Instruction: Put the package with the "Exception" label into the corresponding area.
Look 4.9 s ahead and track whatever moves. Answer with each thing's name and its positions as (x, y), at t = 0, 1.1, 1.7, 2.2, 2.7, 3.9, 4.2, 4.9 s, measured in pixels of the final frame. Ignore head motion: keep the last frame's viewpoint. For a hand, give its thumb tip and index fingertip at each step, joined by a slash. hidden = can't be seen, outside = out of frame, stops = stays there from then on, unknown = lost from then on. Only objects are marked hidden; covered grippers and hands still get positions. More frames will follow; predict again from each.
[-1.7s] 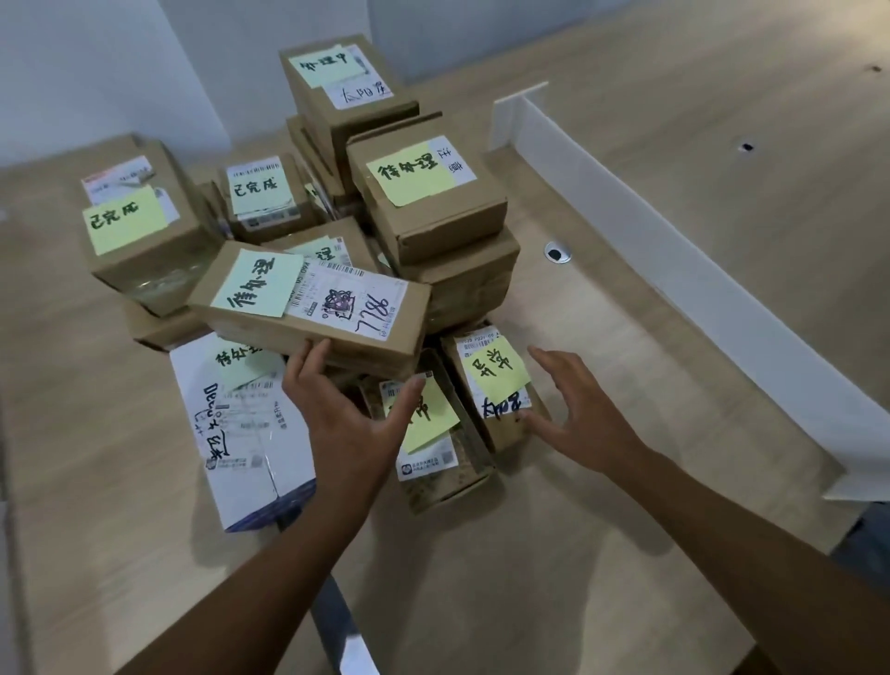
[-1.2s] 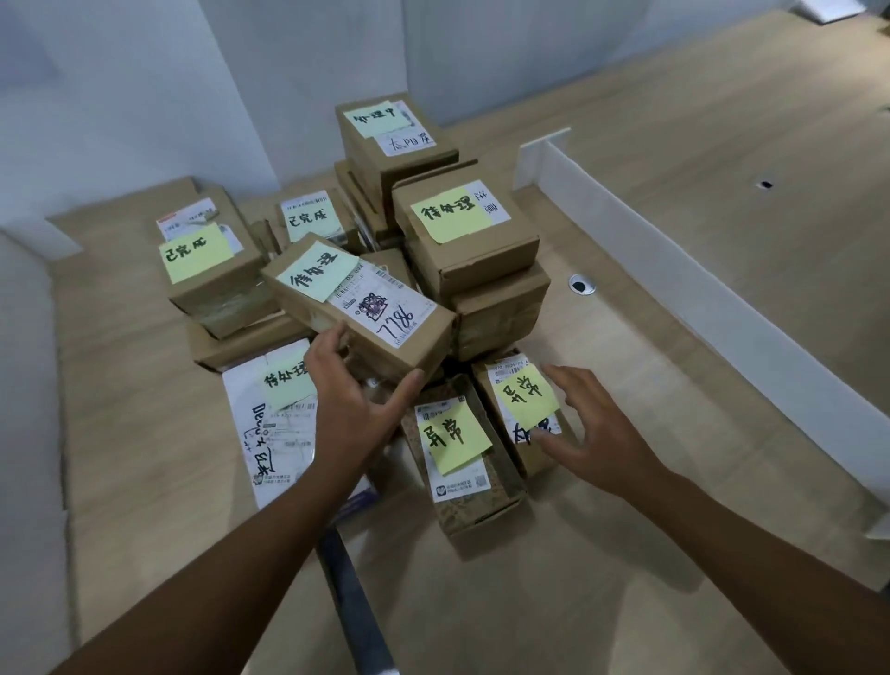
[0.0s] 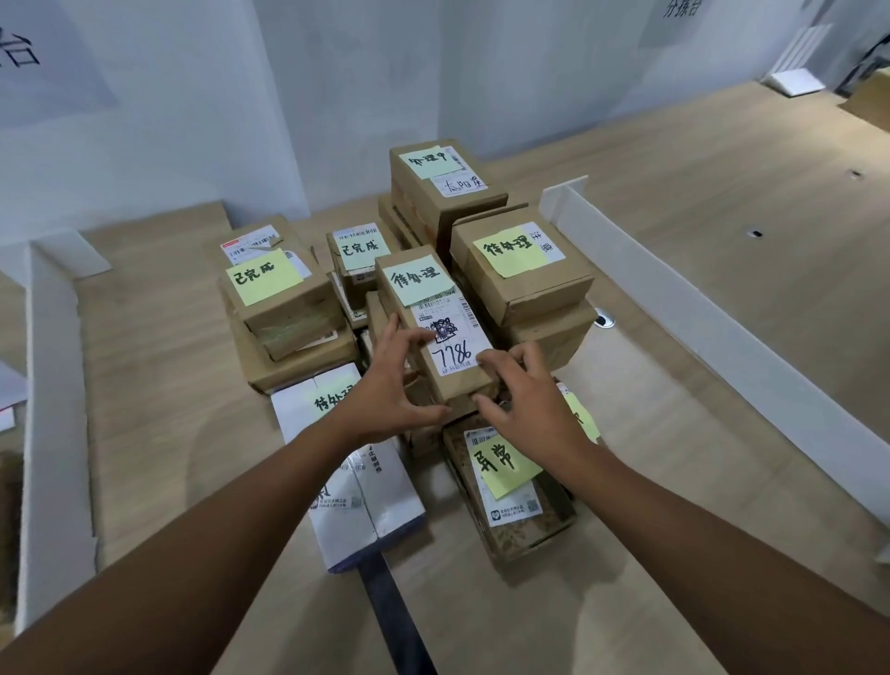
small brown box with yellow Exception note and black handwriting: (577, 418) (577, 418) (579, 436) (595, 450) (649, 476) outside outside outside
left hand: (447, 410)/(437, 338) (615, 514)/(562, 424) (601, 490)/(569, 426) (611, 501)/(564, 429) (645, 551)/(616, 443) outside outside outside
right hand: (477, 398)/(480, 359) (608, 505)/(600, 426) (603, 490)/(590, 431) (629, 509)/(612, 461) (649, 553)/(649, 479) outside outside outside

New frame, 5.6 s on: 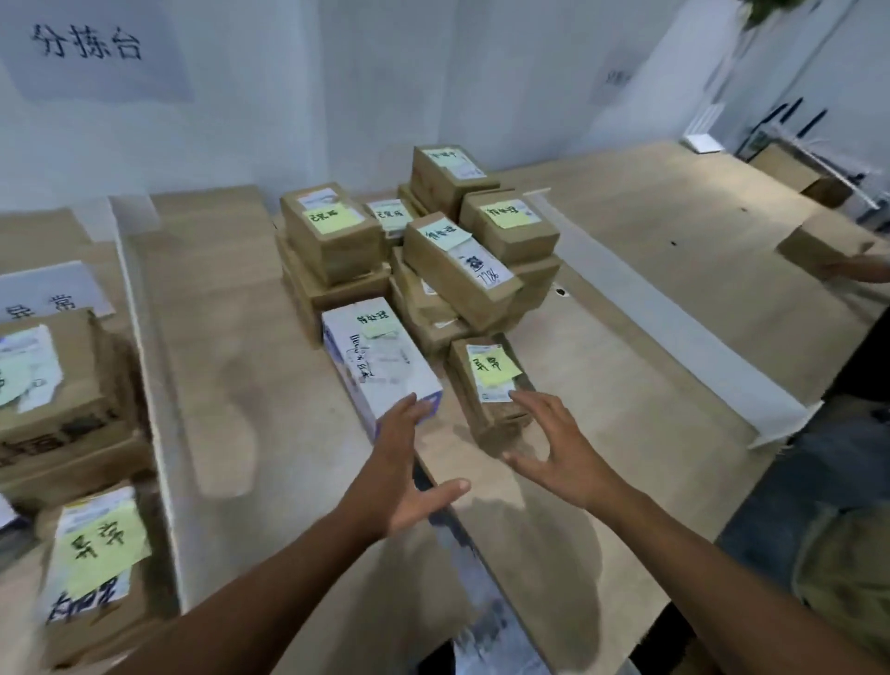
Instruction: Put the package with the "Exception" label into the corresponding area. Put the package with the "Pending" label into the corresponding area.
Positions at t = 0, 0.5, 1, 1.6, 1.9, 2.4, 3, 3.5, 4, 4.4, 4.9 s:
mottled brown box with yellow Exception note: (489, 387) (491, 377) (500, 381) (167, 555) outside (79, 544) stops
white and blue box with green Pending note: (381, 362) (381, 362) (381, 362) (381, 362) (381, 362) (381, 362) (381, 362) (384, 359) (384, 357) (213, 387) hidden
left hand: (468, 484)/(432, 403) (520, 411)/(485, 362) (520, 425)/(481, 364) outside/(42, 589) outside (51, 644)/outside (269, 484)/(245, 422) (393, 385)/(359, 356) (391, 391)/(355, 353) (206, 492)/(122, 412) unknown
right hand: (505, 457)/(510, 396) (516, 397)/(512, 361) (529, 412)/(523, 360) outside/(196, 505) outside/(2, 573) (52, 634)/(86, 489) (301, 466)/(328, 389) (414, 380)/(414, 350) (412, 394)/(409, 353) (262, 459)/(248, 392) unknown

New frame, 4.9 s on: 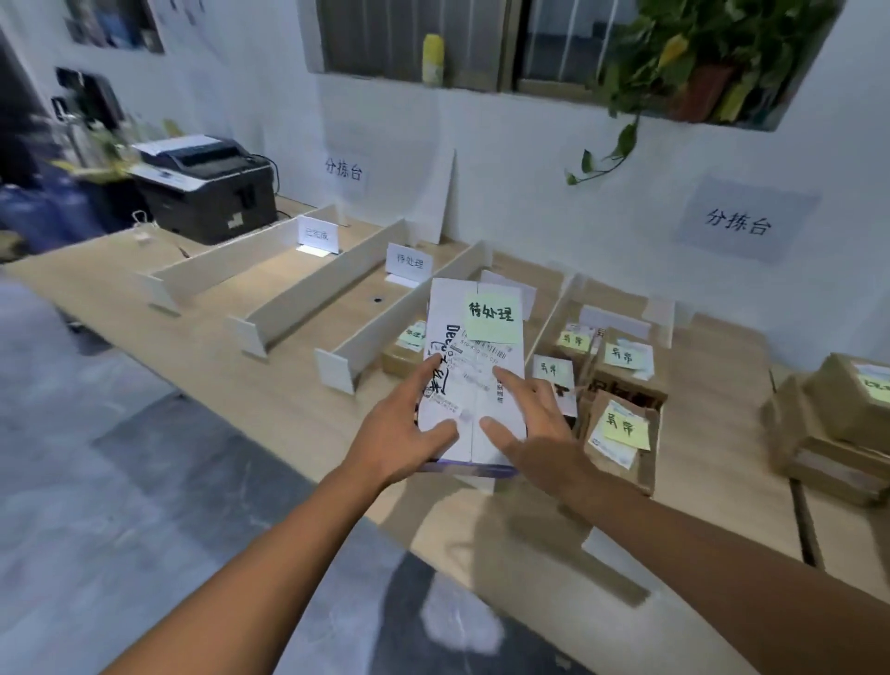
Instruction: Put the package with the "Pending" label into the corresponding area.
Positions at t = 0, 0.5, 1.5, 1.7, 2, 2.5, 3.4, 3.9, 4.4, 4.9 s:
white and blue box with green Pending note: (473, 373) (389, 337) (314, 271) (327, 273) (354, 287) (354, 290) hidden hidden hidden hidden
left hand: (451, 426)/(439, 354) (360, 357)/(357, 313) (276, 265)/(285, 241) (293, 262)/(301, 238) (331, 275)/(340, 263) (343, 276)/(345, 264) (399, 385)/(471, 336) (702, 618)/(768, 524) outside outside
right hand: (487, 417)/(495, 369) (385, 354)/(400, 322) (290, 266)/(311, 250) (305, 266)/(327, 253) (334, 277)/(355, 268) (344, 272)/(363, 266) (426, 433)/(488, 416) outside outside outside

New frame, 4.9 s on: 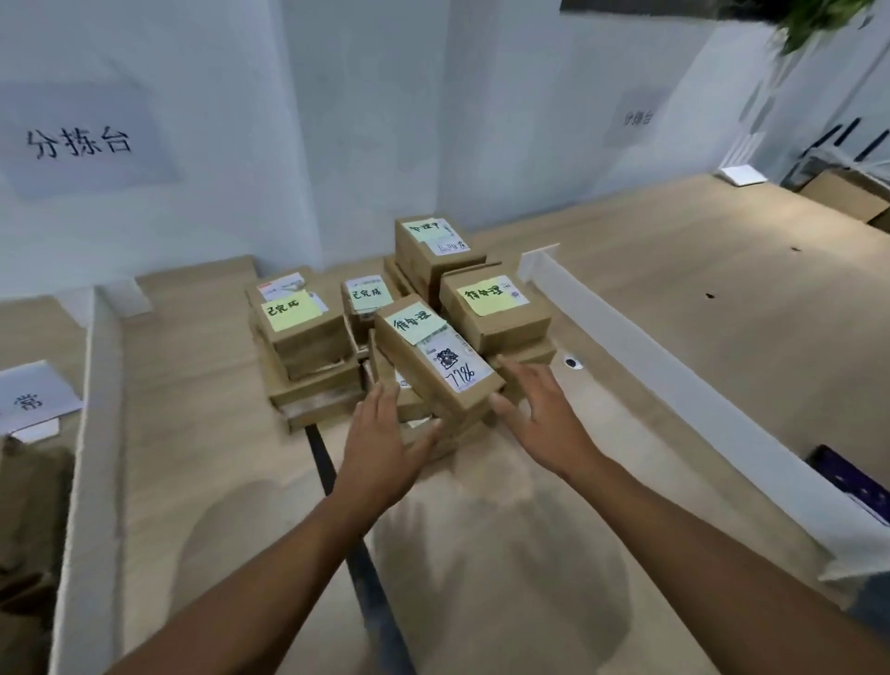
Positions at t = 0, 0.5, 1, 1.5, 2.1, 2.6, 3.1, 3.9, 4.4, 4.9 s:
long brown box marked 7786 with green Pending note: (438, 358) (438, 346) (390, 362) outside hidden hidden hidden outside outside hidden
left hand: (439, 421)/(396, 377) (461, 380)/(435, 349) (389, 423)/(351, 365) outside unknown
right hand: (493, 396)/(500, 358) (469, 381)/(475, 358) (408, 410)/(419, 346) outside unknown

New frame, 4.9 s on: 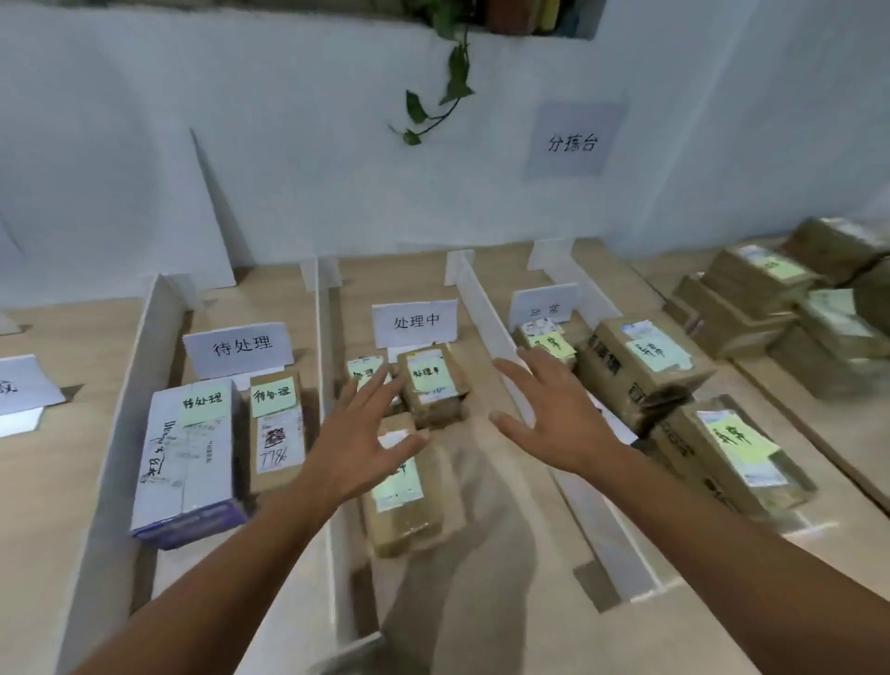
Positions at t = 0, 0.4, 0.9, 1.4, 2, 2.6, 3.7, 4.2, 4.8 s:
left hand: (429, 433)/(407, 370) outside outside outside outside outside outside outside outside
right hand: (493, 413)/(499, 360) outside outside outside outside outside outside outside outside/(15, 630)

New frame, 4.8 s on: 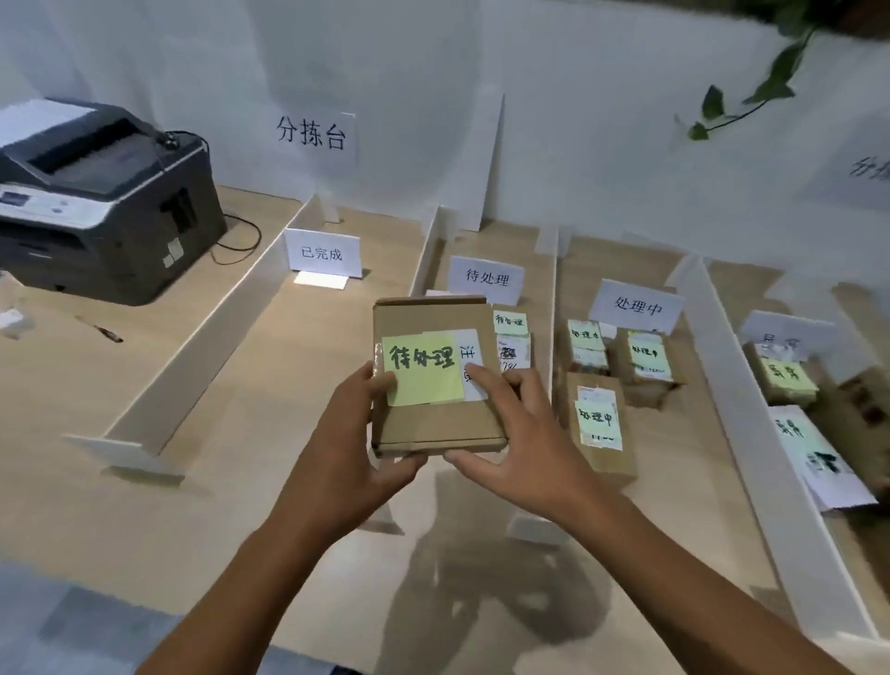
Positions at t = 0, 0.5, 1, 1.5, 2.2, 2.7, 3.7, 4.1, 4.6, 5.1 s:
flat square brown box with yellow Pending note: (437, 376) (443, 292) (452, 295) (449, 300) hidden hidden hidden hidden hidden hidden
left hand: (430, 463)/(400, 377) (428, 337)/(419, 292) (446, 336)/(441, 287) (634, 478)/(682, 338) unknown
right hand: (449, 454)/(470, 362) (445, 335)/(465, 295) (468, 337)/(489, 300) (732, 477)/(793, 394) unknown

